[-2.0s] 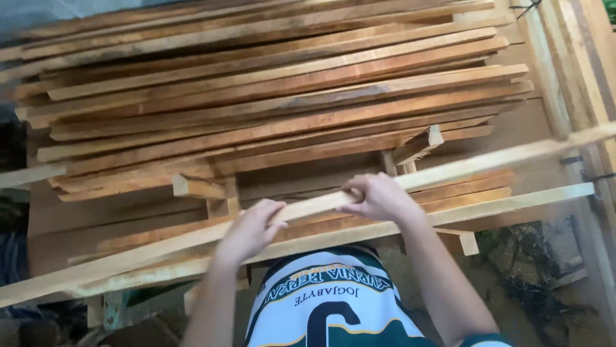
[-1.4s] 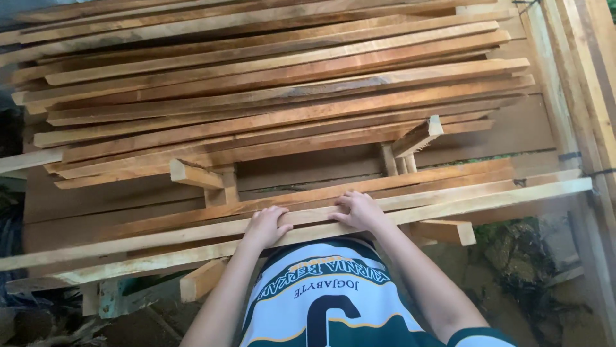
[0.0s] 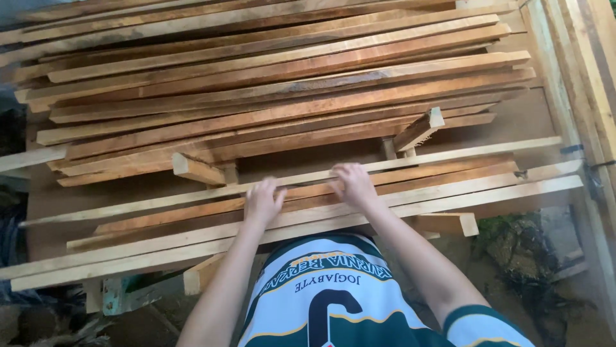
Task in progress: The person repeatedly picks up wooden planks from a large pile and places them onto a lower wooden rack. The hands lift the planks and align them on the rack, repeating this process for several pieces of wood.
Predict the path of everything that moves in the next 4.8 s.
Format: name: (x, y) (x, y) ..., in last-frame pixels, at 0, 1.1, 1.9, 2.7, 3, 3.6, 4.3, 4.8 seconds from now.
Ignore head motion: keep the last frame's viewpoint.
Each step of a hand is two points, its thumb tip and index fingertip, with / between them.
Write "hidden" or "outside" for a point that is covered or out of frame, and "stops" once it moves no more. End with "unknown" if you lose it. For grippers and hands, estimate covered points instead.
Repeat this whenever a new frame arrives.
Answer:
left hand: (283, 192)/(278, 182) (287, 230)/(281, 215) (296, 239)/(286, 212) (314, 235)/(302, 218) (312, 232)/(300, 225) (259, 49)/(249, 31) (228, 38)/(214, 3) (227, 38)/(218, 15)
right hand: (331, 185)/(332, 174) (329, 217)/(332, 205) (325, 213)/(326, 202) (327, 200)/(328, 187) (329, 196)/(331, 191) (314, 50)/(319, 25) (323, 4)/outside (325, 29)/outside

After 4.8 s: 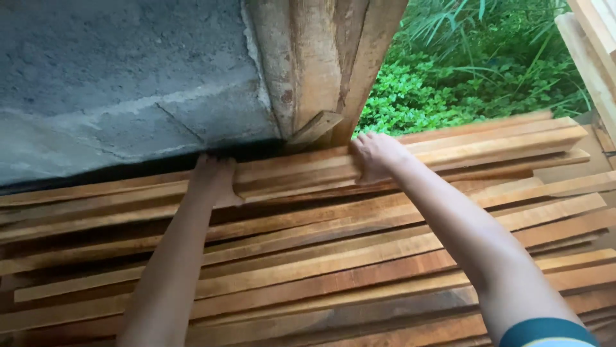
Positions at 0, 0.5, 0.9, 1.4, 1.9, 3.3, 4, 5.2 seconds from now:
pale straight wooden plank: hidden hidden (316, 195) (299, 192) (306, 191) (302, 191) (332, 303) outside
tan wooden plank: hidden hidden hidden (299, 178) (307, 176) (303, 200) (328, 288) (324, 307)
bunch of wooden planks: (296, 178) (315, 209) (318, 285) stops
left hand: (242, 203)/(232, 171) (238, 244)/(237, 214) (245, 220)/(223, 180) (248, 201)/(230, 173) (253, 213)/(231, 177) (240, 221)/(239, 197) (267, 330)/(268, 300) outside
right hand: (361, 185)/(358, 147) (392, 213)/(382, 178) (366, 212)/(366, 167) (353, 186)/(358, 154) (358, 199)/(356, 156) (355, 202)/(351, 178) (416, 317)/(408, 281) outside

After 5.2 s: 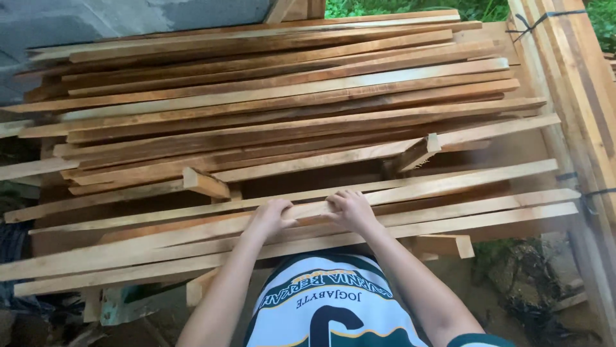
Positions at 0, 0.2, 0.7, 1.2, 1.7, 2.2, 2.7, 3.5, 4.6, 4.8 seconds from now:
long pale wooden plank: (303, 233) (303, 233) (300, 226) (301, 233) (302, 229) (303, 190) (304, 186) (298, 181) stops
pale straight wooden plank: (308, 209) (305, 208) (300, 202) (300, 202) (300, 202) (298, 202) (303, 216) (303, 223) stops
left hand: (294, 225)/(292, 211) (294, 218)/(291, 206) (289, 242)/(282, 223) (290, 248)/(284, 226) (288, 236)/(288, 229) (301, 214)/(300, 206) (298, 224)/(295, 210) (297, 234)/(293, 214) (298, 238)/(286, 221) (297, 239)/(288, 220)
right hand: (324, 217)/(328, 201) (325, 215)/(328, 198) (329, 229)/(332, 211) (331, 224)/(335, 212) (331, 231)/(336, 221) (324, 194)/(330, 186) (322, 188)/(327, 178) (323, 227)/(323, 212) (320, 221)/(324, 210) (317, 224)/(323, 213)

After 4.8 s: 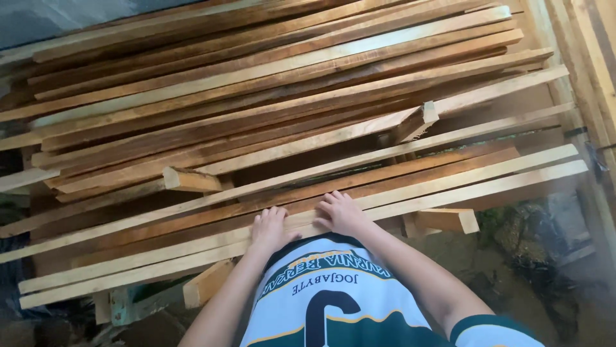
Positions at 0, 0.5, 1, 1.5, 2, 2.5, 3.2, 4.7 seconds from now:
left hand: (296, 237)/(286, 218) (294, 245)/(287, 219) (296, 242)/(286, 215) (298, 244)/(289, 225) (295, 241)/(286, 215) (298, 243)/(287, 215) (298, 240)/(292, 216) (289, 205)/(268, 177)
right hand: (316, 221)/(321, 209) (317, 228)/(322, 211) (321, 235)/(317, 208) (315, 230)/(318, 215) (310, 227)/(310, 216) (312, 221)/(309, 210) (310, 222)/(311, 211) (331, 182)/(319, 175)

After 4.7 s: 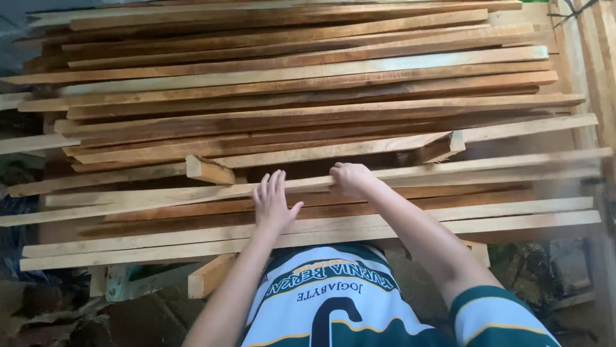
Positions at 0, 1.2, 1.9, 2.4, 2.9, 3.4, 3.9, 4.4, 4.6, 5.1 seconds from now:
long pale wooden plank: (308, 184) (311, 210) (303, 181) stops
slim pale wooden plank: (313, 187) (315, 214) (314, 229) (317, 213) (317, 208) (313, 209) stops
left hand: (300, 204)/(284, 172) (284, 227)/(287, 214) (296, 226)/(294, 212) (284, 220)/(288, 207) (288, 227)/(285, 205) (288, 228)/(289, 206) (286, 226)/(286, 205) (286, 229)/(283, 207) (285, 229)/(282, 205) (290, 233)/(283, 204)
right hand: (345, 186)/(334, 177) (342, 215)/(340, 207) (335, 214)/(339, 197) (345, 219)/(340, 205) (338, 214)/(337, 200) (331, 213)/(333, 201) (331, 210)/(334, 198) (330, 219)/(332, 206) (329, 215)/(330, 202) (326, 216)/(332, 203)

